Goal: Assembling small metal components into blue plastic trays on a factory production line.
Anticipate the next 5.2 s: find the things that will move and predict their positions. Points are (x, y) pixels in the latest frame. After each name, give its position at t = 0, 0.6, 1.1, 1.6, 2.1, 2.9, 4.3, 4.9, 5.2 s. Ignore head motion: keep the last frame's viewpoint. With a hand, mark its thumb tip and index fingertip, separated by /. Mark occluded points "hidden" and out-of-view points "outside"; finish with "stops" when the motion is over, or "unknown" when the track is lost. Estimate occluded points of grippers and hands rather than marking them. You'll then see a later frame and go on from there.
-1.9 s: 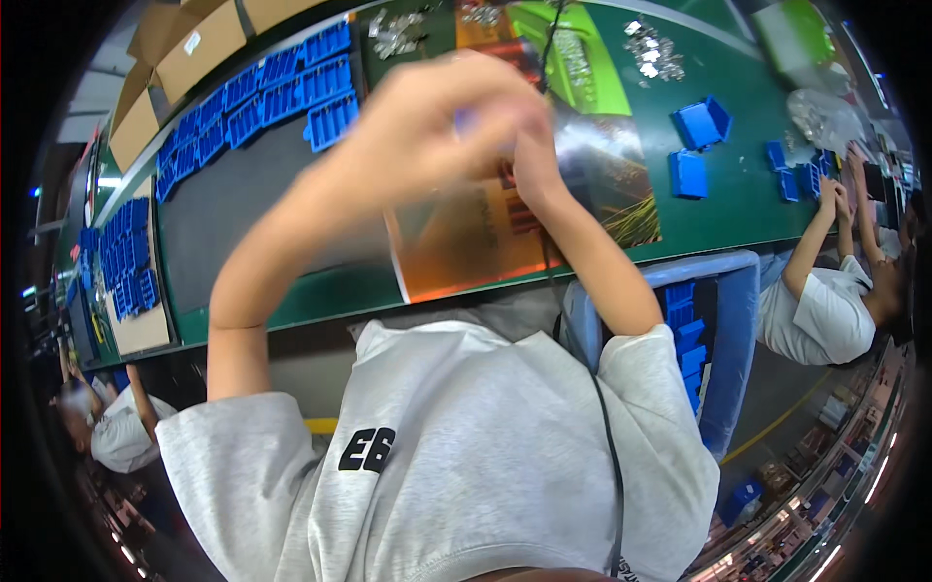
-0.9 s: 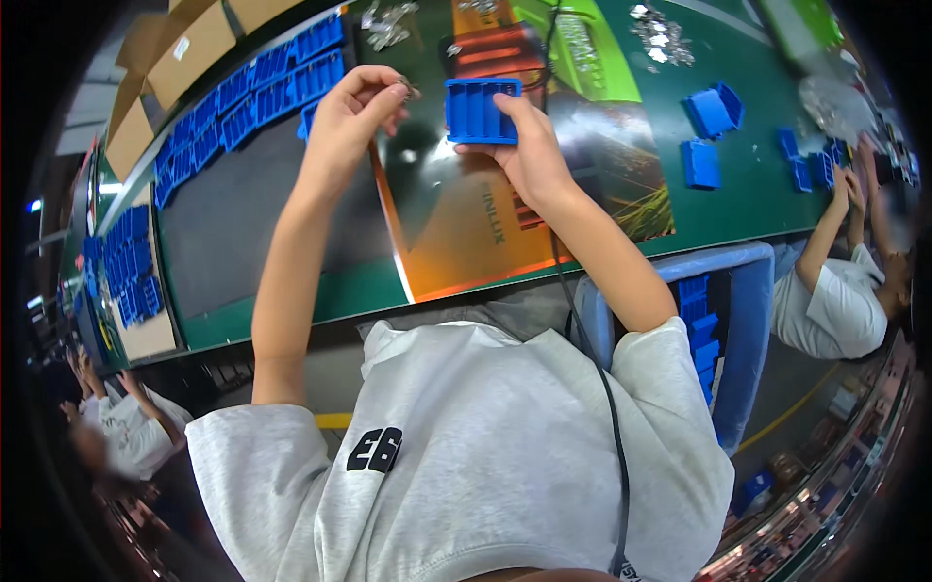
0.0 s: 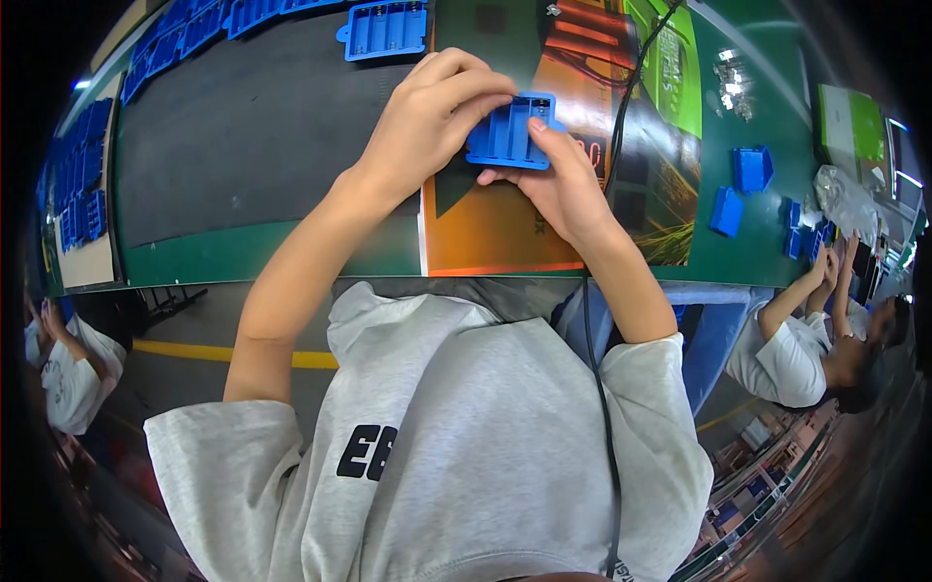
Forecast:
blue plastic battery tray: (511, 131) (523, 139) (544, 151) (576, 110) (569, 87) (562, 88) (535, 118) stops
left hand: (500, 103)/(507, 90) (512, 113)/(509, 103) (536, 158)/(518, 119) outside outside outside (491, 92)/(493, 80) (496, 90)/(502, 79) (497, 92)/(505, 77)
right hand: (540, 115)/(498, 114) (530, 133)/(516, 115) (518, 159)/(545, 134) (610, 89)/(570, 98) (609, 68)/(563, 75) (602, 67)/(557, 77) (545, 107)/(525, 101) (544, 111)/(518, 108) (550, 108)/(523, 101)

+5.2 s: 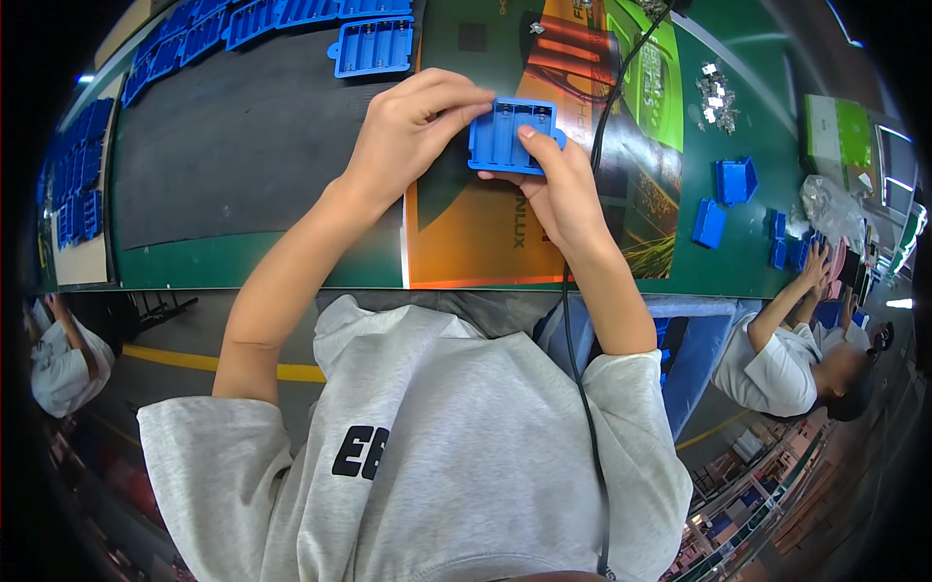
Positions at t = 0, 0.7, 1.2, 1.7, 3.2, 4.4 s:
blue plastic battery tray: (514, 137) (520, 131) (515, 132) (513, 136) (497, 137) (771, 238)
left hand: (478, 109)/(486, 94) (492, 99)/(486, 88) (482, 102)/(497, 111) (485, 109)/(505, 116) (488, 102)/(490, 91) (456, 98)/(468, 97)
right hand: (529, 124)/(504, 118) (507, 134)/(505, 109) (508, 141)/(522, 95) (504, 153)/(517, 104) (482, 152)/(505, 107) (731, 197)/(750, 195)

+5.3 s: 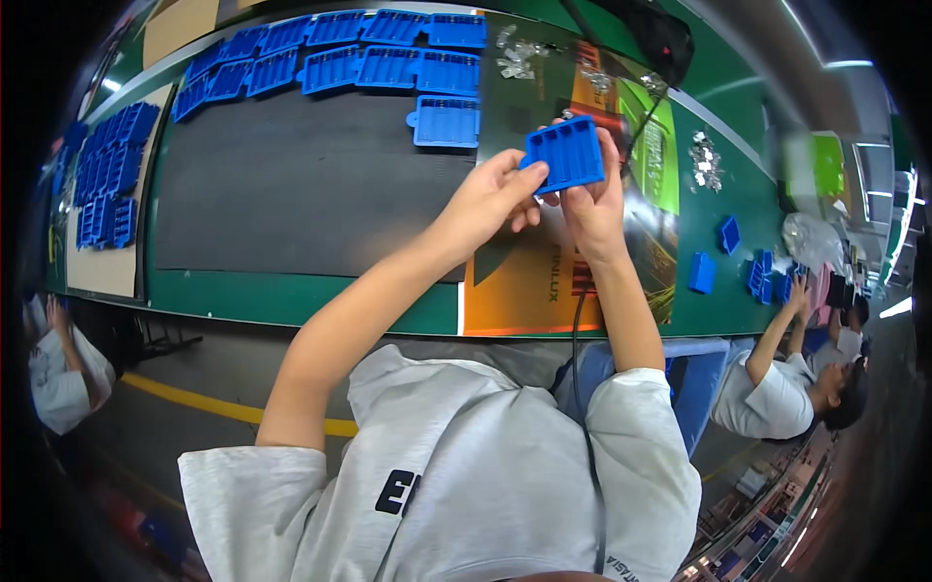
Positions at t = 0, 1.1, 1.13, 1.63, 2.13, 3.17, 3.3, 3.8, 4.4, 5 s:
blue plastic battery tray: (564, 156) (555, 173) (557, 174) (605, 184) (629, 175) (594, 195) (566, 207) (532, 220) stops
small metal spring contact: hidden hidden hidden hidden hidden (592, 140) (554, 151) (553, 199) (557, 203) (550, 196)
left hand: (543, 170)/(546, 173) (548, 186)/(564, 215) (548, 186)/(564, 215) (561, 229)/(553, 258) (630, 74)/(628, 69) (596, 135)/(590, 133) (557, 152)/(556, 145) (544, 205)/(546, 189) (552, 212)/(557, 194) (541, 194)/(541, 184)
right hand: (576, 186)/(591, 125) (618, 182)/(563, 146) (621, 184)/(561, 148) (661, 181)/(603, 151) (665, 183)/(628, 152) (640, 173)/(576, 164) (616, 174)/(546, 180) (569, 193)/(520, 192) stops

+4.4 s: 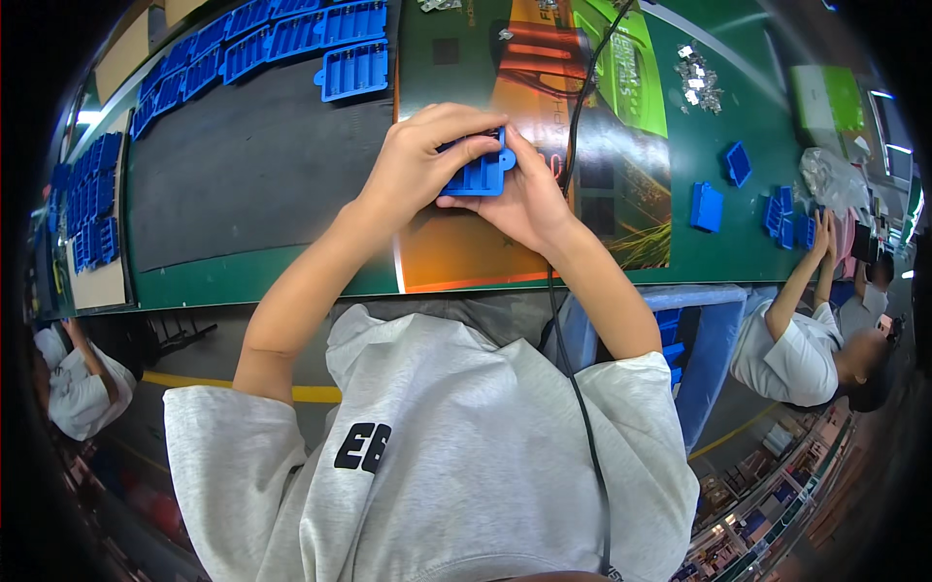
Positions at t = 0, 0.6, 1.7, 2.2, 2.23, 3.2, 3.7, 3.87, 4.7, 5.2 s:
blue plastic battery tray: (475, 162) (474, 159) (517, 152) (511, 151) (512, 148) (516, 128) (503, 142) (523, 134) (525, 136) (510, 131)
small metal contact plate: hidden hidden hidden hidden hidden outside (465, 111) (465, 115) (476, 123) (452, 129)
left hand: (491, 144)/(495, 123) (473, 126)/(472, 115) (454, 107)/(463, 98) (446, 90)/(454, 84) (445, 81)/(453, 76) outside (452, 102)/(458, 100) (456, 105)/(463, 102) (464, 113)/(471, 111) (448, 116)/(458, 116)
right hand: (515, 123)/(460, 126) (515, 123)/(463, 129) (556, 122)/(505, 117) (542, 120)/(501, 128) (543, 119)/(502, 128) (547, 104)/(504, 110) (527, 117)/(488, 119) (547, 109)/(502, 108) (553, 113)/(507, 107) (523, 123)/(502, 111)

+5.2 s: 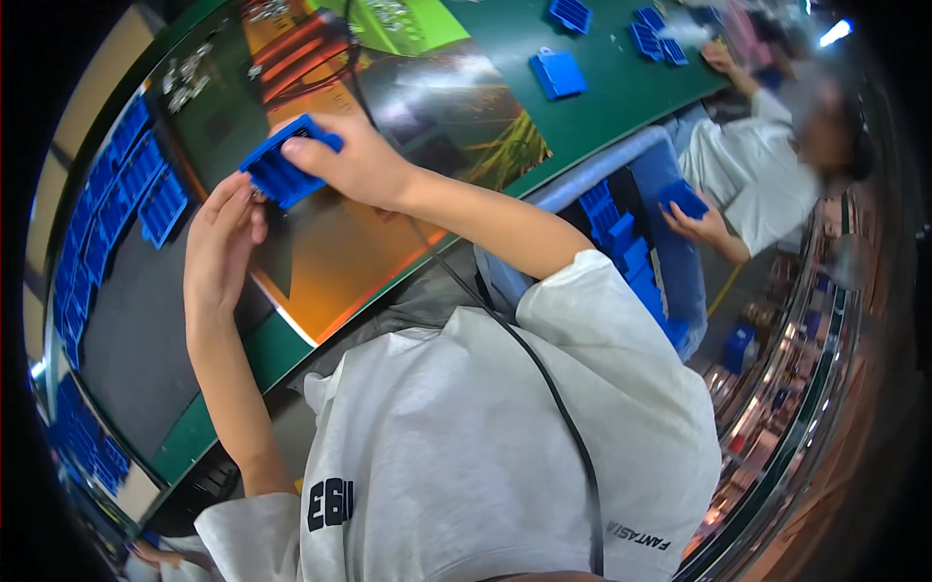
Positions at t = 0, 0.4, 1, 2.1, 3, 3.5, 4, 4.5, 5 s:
blue plastic battery tray: (288, 162) (281, 170) (283, 153) (301, 179) (301, 178) (295, 188) (300, 184) (308, 188) (314, 127)
small metal contact plate: (256, 192) hidden hidden (261, 169) (257, 165) (271, 165) hidden hidden hidden
left hand: (243, 186)/(255, 175) (244, 186)/(261, 194) (236, 183)/(251, 180) (244, 185)/(243, 176) (243, 184)/(238, 176) (259, 185)/(254, 173) (271, 180)/(275, 169) (277, 194)/(269, 181) (231, 107)/(234, 96)
right hand: (287, 149)/(275, 147) (278, 182)/(268, 156) (284, 143)/(270, 143) (299, 141)/(278, 170) (301, 140)/(280, 167) (296, 150)/(278, 179) (285, 172)/(282, 171) (290, 191)/(294, 176) (317, 94)/(295, 114)

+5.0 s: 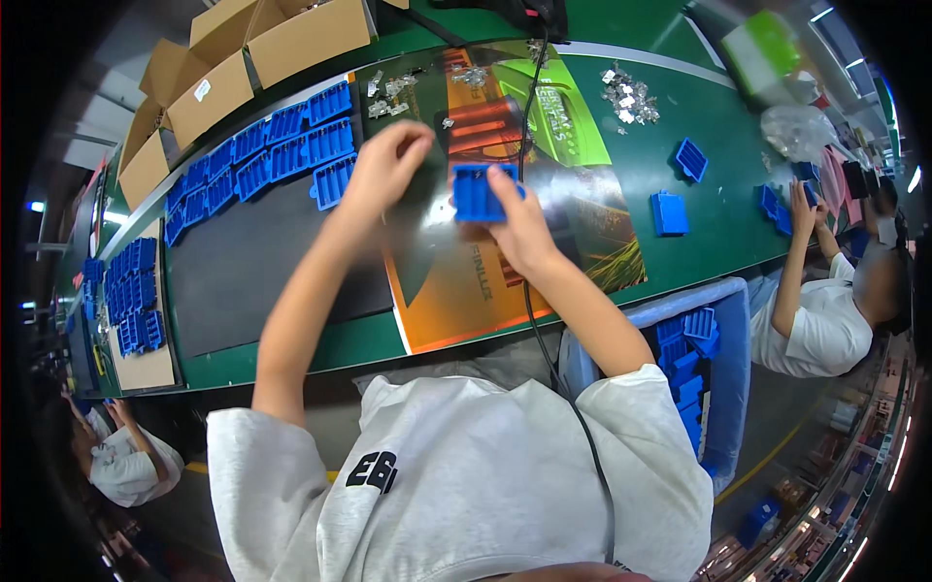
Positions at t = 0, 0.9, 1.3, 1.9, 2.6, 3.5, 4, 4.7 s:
blue plastic battery tray: (485, 192) (503, 174) (501, 176) (478, 198) (454, 206) stops
small metal contact plate: hidden (438, 206) (430, 263) hidden hidden (401, 226) (397, 220) (404, 206)
left hand: (430, 143)/(432, 136) (432, 146)/(433, 140) (425, 300)/(430, 266) (429, 335)/(432, 328) (409, 204)/(410, 200) stops
right hand: (498, 170)/(473, 175) (524, 151)/(490, 157) (519, 153)/(489, 159) (497, 168)/(458, 177) (477, 182)/(445, 187) stops

